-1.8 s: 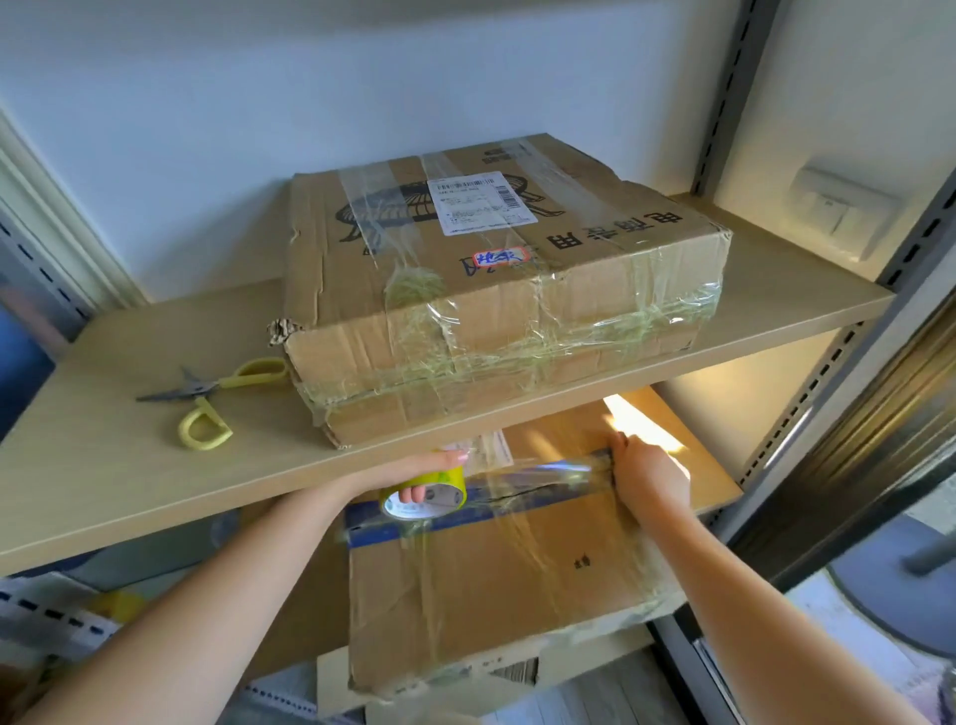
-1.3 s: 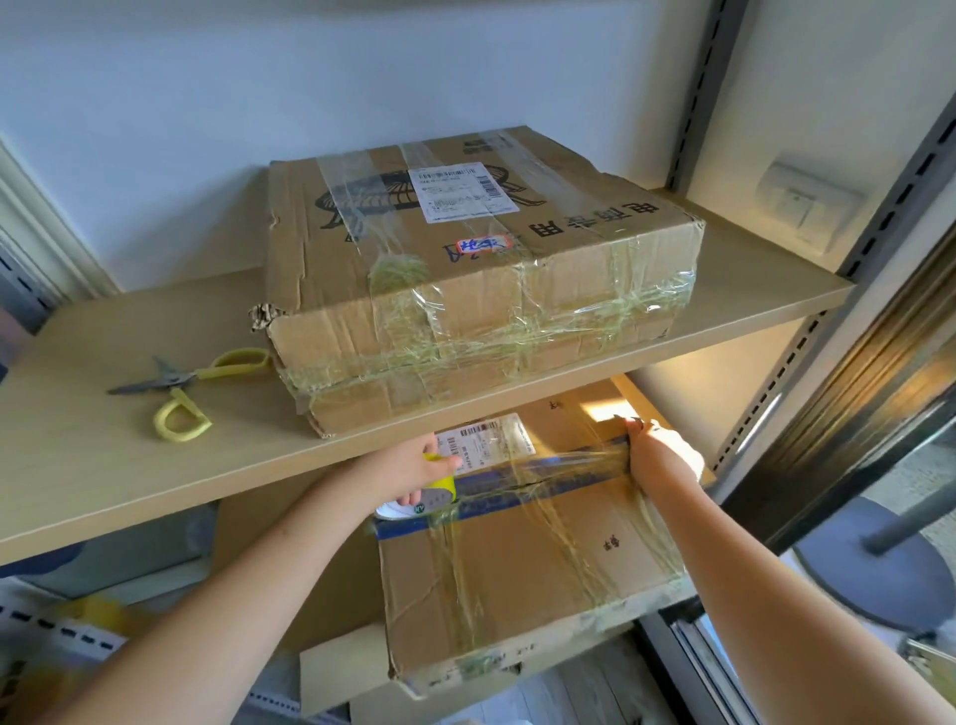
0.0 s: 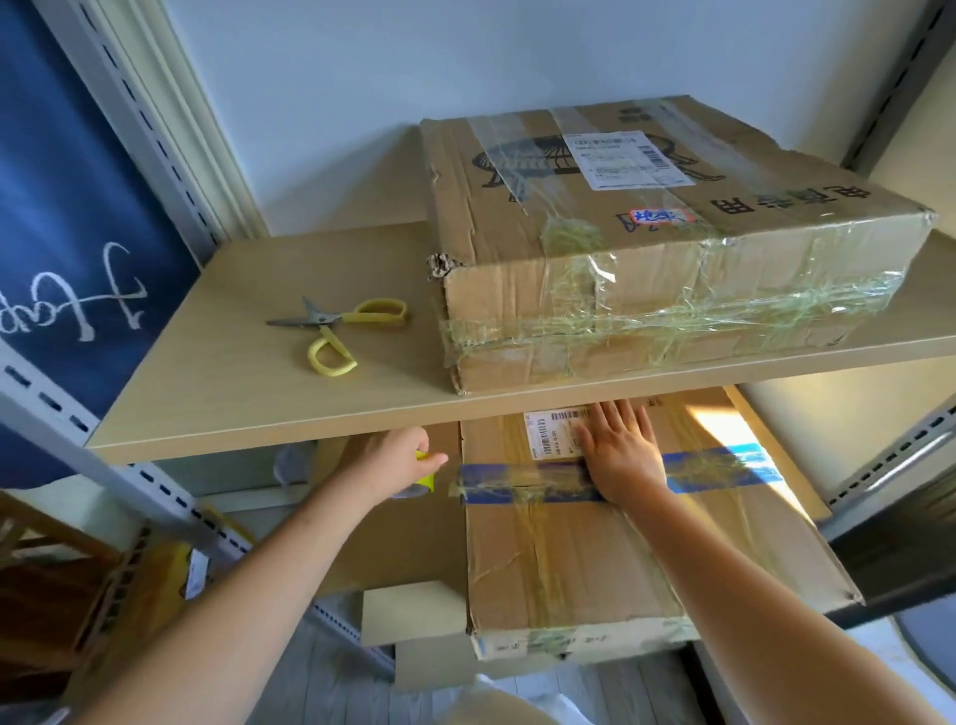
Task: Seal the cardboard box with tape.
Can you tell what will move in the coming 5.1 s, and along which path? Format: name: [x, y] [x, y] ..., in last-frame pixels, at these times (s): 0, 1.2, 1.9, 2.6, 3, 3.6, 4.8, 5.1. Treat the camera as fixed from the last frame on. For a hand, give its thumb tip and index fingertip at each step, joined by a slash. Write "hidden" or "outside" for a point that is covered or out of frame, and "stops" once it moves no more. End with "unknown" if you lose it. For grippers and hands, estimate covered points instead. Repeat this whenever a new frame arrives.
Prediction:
yellow-green tape roll: [415, 478] [418, 504] [418, 504] [417, 524] [409, 524] [401, 536] [182, 582] [120, 599]
yellow-handled scissors: [332, 324] [332, 324] [328, 341] [427, 509] [449, 543] [442, 513] [344, 329] [344, 329]
left hand: [445, 451]/[418, 463] [394, 443]/[394, 436] [337, 447]/[361, 447] [446, 503]/[450, 489] [436, 498]/[446, 490] [434, 498]/[435, 506] [243, 546]/[266, 518] [177, 553]/[196, 509]
right hand: [582, 421]/[599, 395] [439, 481]/[456, 431] [323, 364]/[364, 345] [413, 525]/[434, 528] [434, 545]/[471, 559] [435, 510]/[466, 521] [196, 514]/[208, 493] [166, 503]/[164, 500]

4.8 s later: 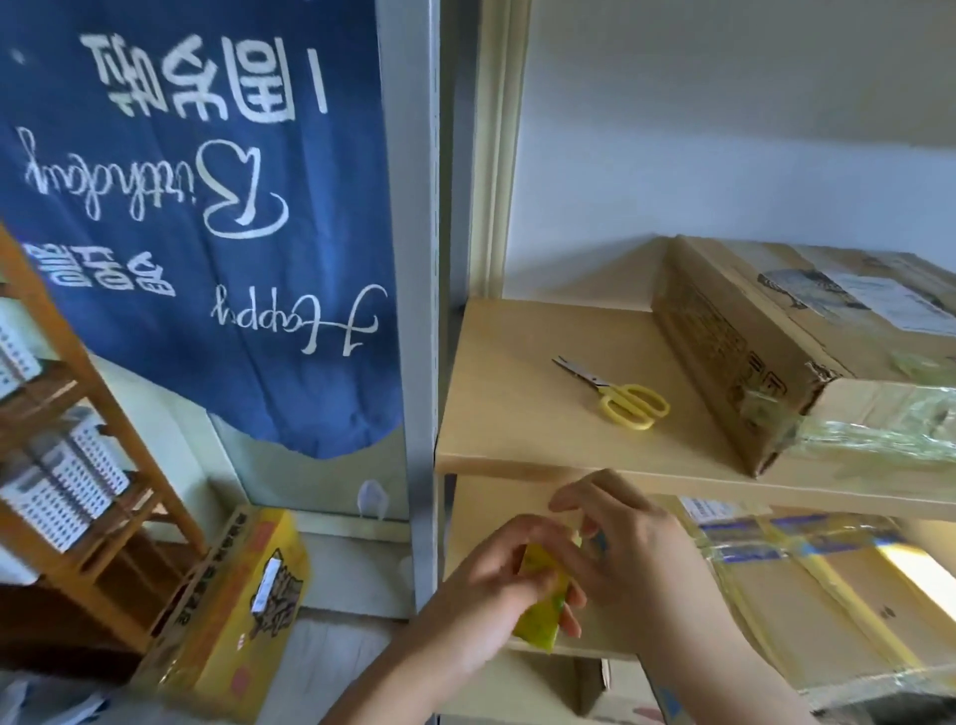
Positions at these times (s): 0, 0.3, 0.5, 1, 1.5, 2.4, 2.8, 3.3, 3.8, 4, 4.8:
yellow-green tape roll: [544, 590] [531, 593] [523, 581] [496, 516] stops
cardboard box with blue print: [814, 590] [814, 590] [814, 590] [814, 590] [814, 590] [804, 610] [786, 624] [761, 620] [767, 630] [767, 630] [776, 627]
left hand: [560, 571]/[569, 550] [545, 563]/[562, 528] [539, 542]/[557, 508] [505, 468]/[509, 483] [502, 585]/[448, 517] [645, 529]/[638, 558] [605, 534]/[605, 566] [636, 552]/[607, 560] [745, 607]/[714, 551] [740, 589]/[715, 547] [668, 610]/[621, 597]
right hand: [537, 532]/[550, 516] [539, 517]/[530, 514] [543, 513]/[523, 502] [499, 422]/[531, 329] [570, 477]/[569, 475] [817, 559]/[824, 521] [868, 552]/[895, 582] [835, 574]/[875, 593] [802, 621]/[799, 549] [851, 610]/[800, 550] [872, 648]/[869, 604]

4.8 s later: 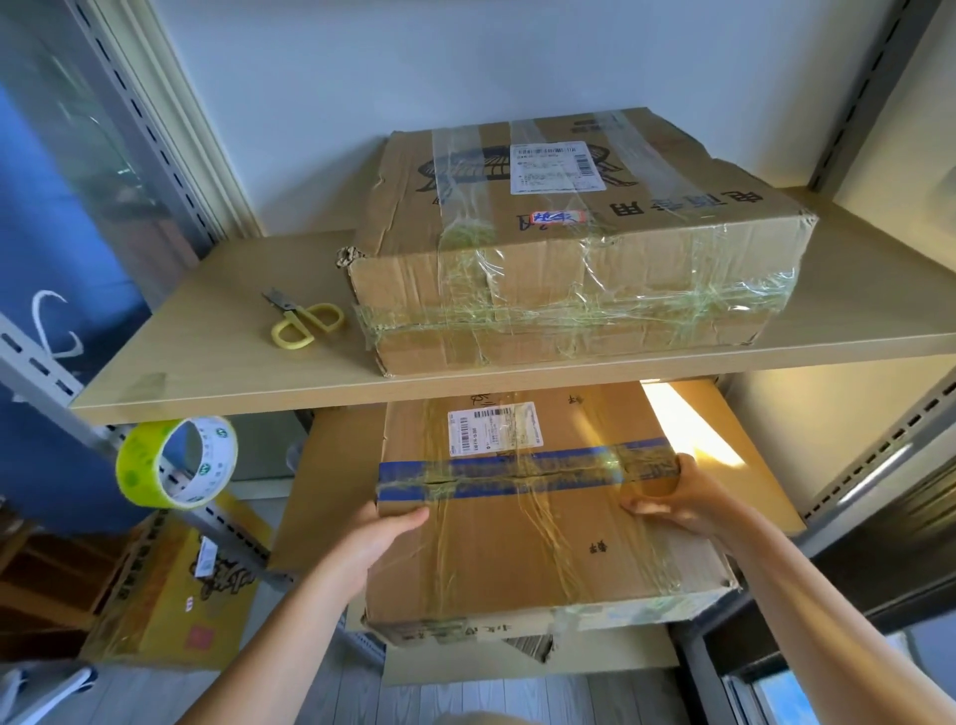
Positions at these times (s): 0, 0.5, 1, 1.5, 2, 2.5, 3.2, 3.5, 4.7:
cardboard box with blue print: [538, 508] [518, 502] [511, 500] [516, 490] [494, 480] [444, 469] [431, 465] [429, 468] [465, 516]
left hand: [437, 511]/[412, 507] [414, 509]/[397, 496] [412, 610]/[406, 516] [409, 603]/[405, 525] [381, 528]/[364, 462] [342, 512]/[315, 454] [384, 463]/[390, 407] [371, 459]/[382, 413] [297, 642]/[304, 613]
right hand: [614, 511]/[652, 472] [592, 498]/[636, 454] [463, 628]/[458, 521] [471, 624]/[468, 546] [574, 564]/[608, 450] [526, 509]/[543, 405] [448, 474]/[456, 402] [428, 466]/[428, 404] [457, 626]/[453, 599]

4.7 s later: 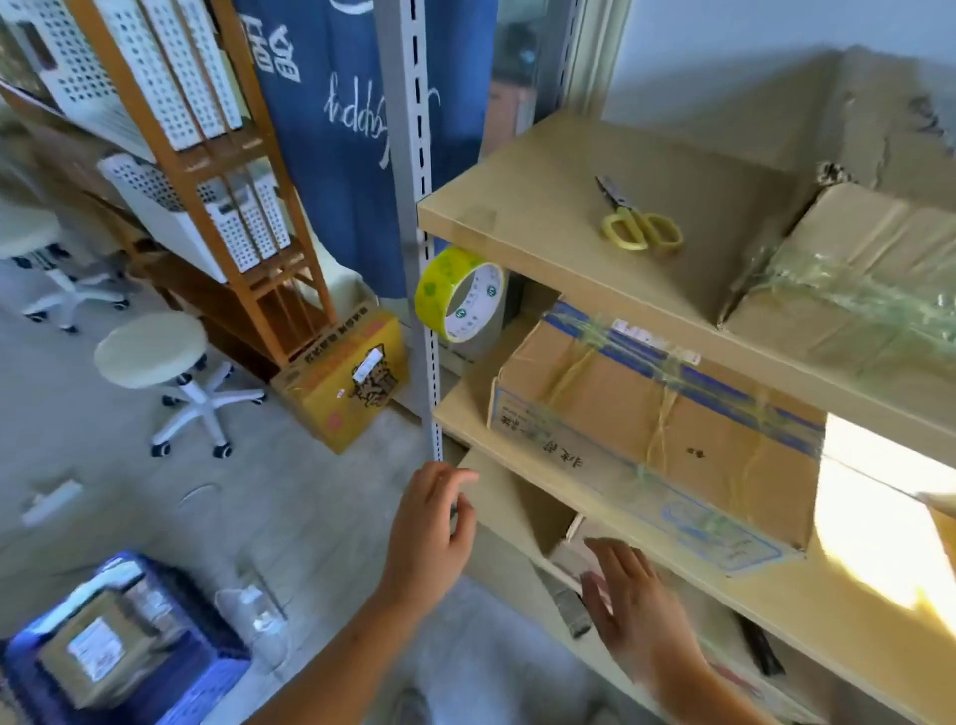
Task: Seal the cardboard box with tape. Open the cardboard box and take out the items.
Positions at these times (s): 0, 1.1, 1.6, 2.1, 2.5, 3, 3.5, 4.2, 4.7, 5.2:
cleaver with black handle: [759, 646] [745, 620] [758, 598] [693, 569] [528, 522] [523, 536] stops
cardboard box with red print: [687, 620] [687, 620] [687, 620] [690, 658] [684, 626] [684, 626] [688, 622] [693, 704] hidden hidden
left hand: [459, 493]/[474, 475] [651, 543]/[649, 541] [651, 547]/[642, 520] [597, 537]/[590, 516] [518, 527]/[523, 524] [508, 515]/[509, 519] [568, 499]/[570, 485] [572, 544]/[569, 515] [429, 378]/[421, 367] [446, 263]/[426, 254]
right hand: [583, 579]/[584, 552] [736, 620]/[752, 639] [765, 621]/[792, 623] [689, 586]/[709, 593] [527, 546]/[539, 534] [528, 572]/[533, 571] [645, 580]/[666, 554] [632, 636]/[640, 626] [611, 525]/[636, 475] [556, 490]/[588, 425]

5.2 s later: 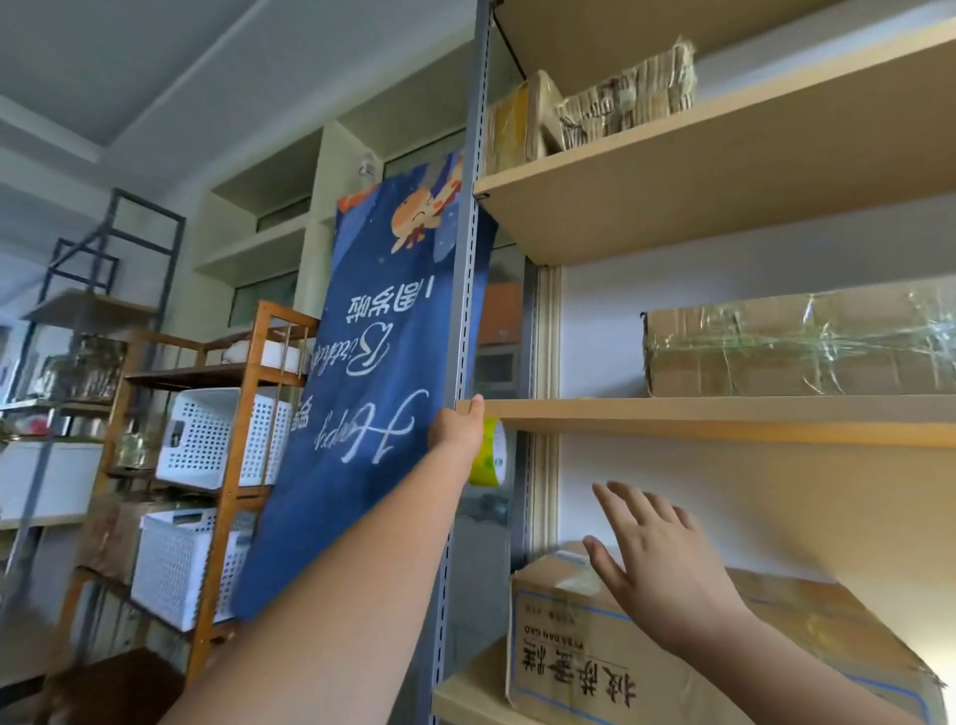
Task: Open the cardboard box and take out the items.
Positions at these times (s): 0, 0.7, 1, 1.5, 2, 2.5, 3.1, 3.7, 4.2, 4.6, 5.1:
yellow-green tape roll: [487, 451] [493, 435] [561, 469] outside outside outside outside outside outside outside outside
left hand: [479, 394]/[461, 419] [502, 389]/[497, 401] [585, 399]/[586, 407] outside outside outside outside outside outside outside outside
right hand: [588, 533]/[601, 502] [569, 464]/[574, 465] [598, 395]/[571, 431] outside outside outside outside outside outside outside outside

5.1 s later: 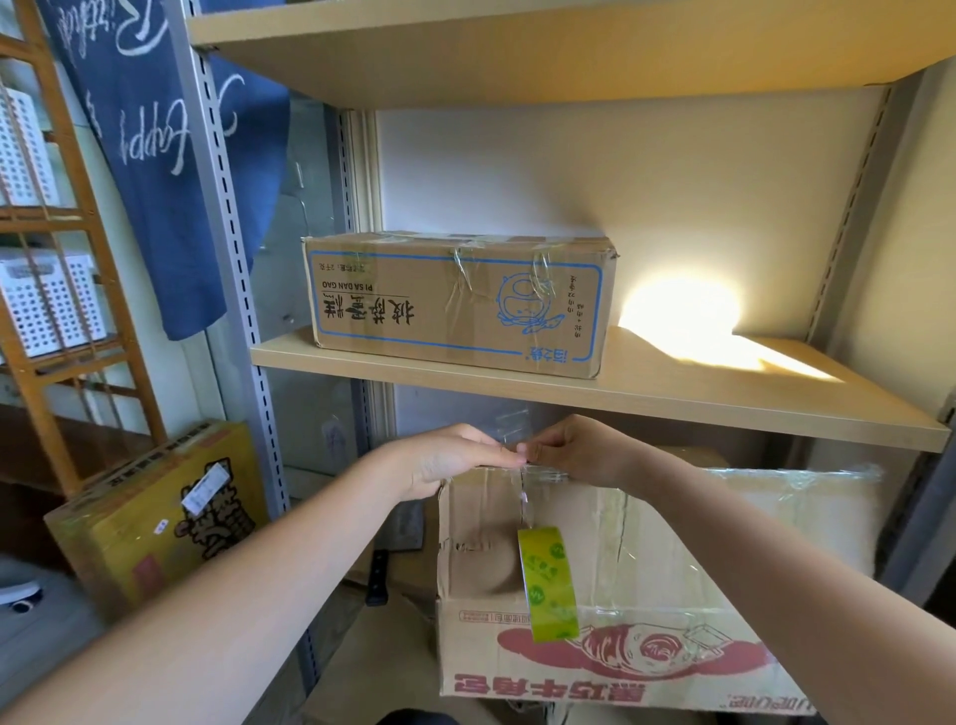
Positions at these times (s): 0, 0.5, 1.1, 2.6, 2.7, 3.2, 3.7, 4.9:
yellow-green tape roll: [548, 583] [539, 583] [547, 580] [538, 594] [534, 599] [534, 595] [531, 558] [521, 633]
cardboard box with red print: [650, 590] [652, 590] [646, 585] [616, 523] [616, 525] [617, 521] [612, 512] [618, 529]
left hand: [526, 459]/[526, 466] [511, 467]/[510, 481] [508, 458]/[500, 475] [539, 446]/[531, 447] [539, 447]/[532, 447] [530, 487]/[543, 447] [539, 508]/[546, 480] [532, 573]/[547, 520]
right hand: [518, 444]/[519, 463] [521, 449]/[544, 451] [505, 460]/[542, 476] [533, 536]/[515, 606] [531, 538]/[512, 602] [515, 532]/[494, 570] [526, 524]/[496, 576] [544, 570]/[490, 635]

